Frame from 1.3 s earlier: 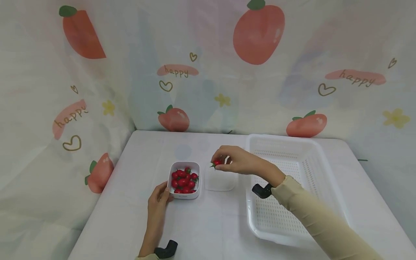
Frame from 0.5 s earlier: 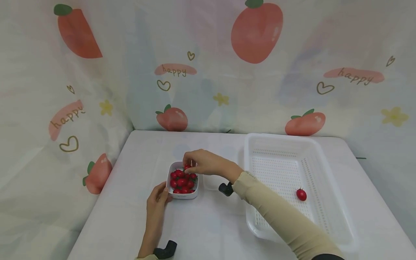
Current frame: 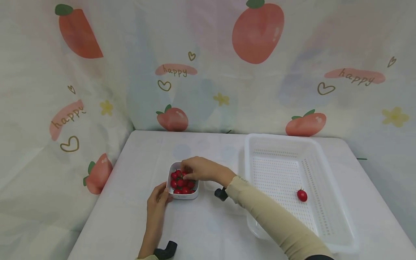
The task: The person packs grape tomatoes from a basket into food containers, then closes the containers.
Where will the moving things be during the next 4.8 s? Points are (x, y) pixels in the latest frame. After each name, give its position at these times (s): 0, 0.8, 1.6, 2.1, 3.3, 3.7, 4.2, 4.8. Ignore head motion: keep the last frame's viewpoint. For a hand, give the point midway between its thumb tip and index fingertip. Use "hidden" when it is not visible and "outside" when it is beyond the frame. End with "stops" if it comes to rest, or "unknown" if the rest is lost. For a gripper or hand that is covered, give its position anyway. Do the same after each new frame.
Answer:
right hand: (191, 176) (195, 178) (203, 175) (229, 176) (294, 186) (305, 184) (307, 194) (303, 196)

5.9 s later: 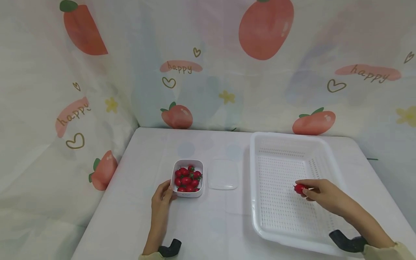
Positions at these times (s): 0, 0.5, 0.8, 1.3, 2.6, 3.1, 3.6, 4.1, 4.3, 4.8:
red grape tomato: (300, 188) (287, 182) (276, 177) (256, 171) (194, 169) stops
right hand: (305, 187) (293, 180) (283, 176) (263, 171) (200, 169) (196, 169) (197, 169) (199, 169) (200, 170) (208, 168)

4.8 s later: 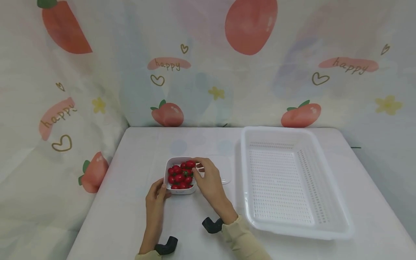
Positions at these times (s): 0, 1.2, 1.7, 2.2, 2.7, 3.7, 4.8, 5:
translucent plastic container lid: (220, 168) (220, 168) (220, 168) (220, 168) (216, 170) (215, 170) (201, 164) (198, 165)
left hand: (173, 180) (186, 186) (208, 186) (220, 187) (222, 184) (224, 183) (195, 171) (190, 170)
right hand: (200, 164) (226, 167) (232, 169) (235, 171) (237, 171) (241, 168) (226, 165) (223, 166)

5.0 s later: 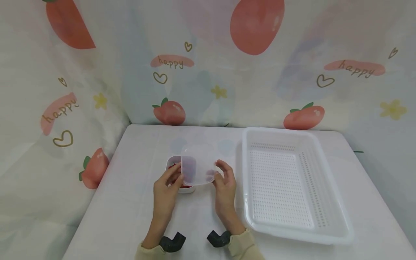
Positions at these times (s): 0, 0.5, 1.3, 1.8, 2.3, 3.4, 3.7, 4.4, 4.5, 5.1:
translucent plastic container lid: (198, 165) (192, 167) (191, 169) (187, 165) (186, 168) (181, 171) stops
left hand: (191, 170) (183, 167) (180, 168) (177, 164) (177, 166) (174, 168) (173, 169) (175, 170) (175, 170) (173, 164)
right hand: (224, 166) (217, 166) (215, 168) (214, 165) (214, 167) (205, 171) (202, 172) (202, 171) (201, 171) (202, 167)

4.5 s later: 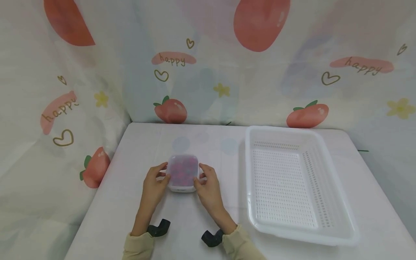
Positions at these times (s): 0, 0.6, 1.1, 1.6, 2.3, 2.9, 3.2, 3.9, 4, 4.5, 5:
left hand: (176, 169) (175, 164) (179, 159) (178, 159) (181, 166) (184, 166) (186, 164) (187, 164) (190, 163) (191, 161) (174, 165)
right hand: (203, 171) (204, 167) (202, 161) (202, 161) (200, 169) (200, 169) (198, 166) (198, 166) (198, 166) (197, 165) (205, 167)

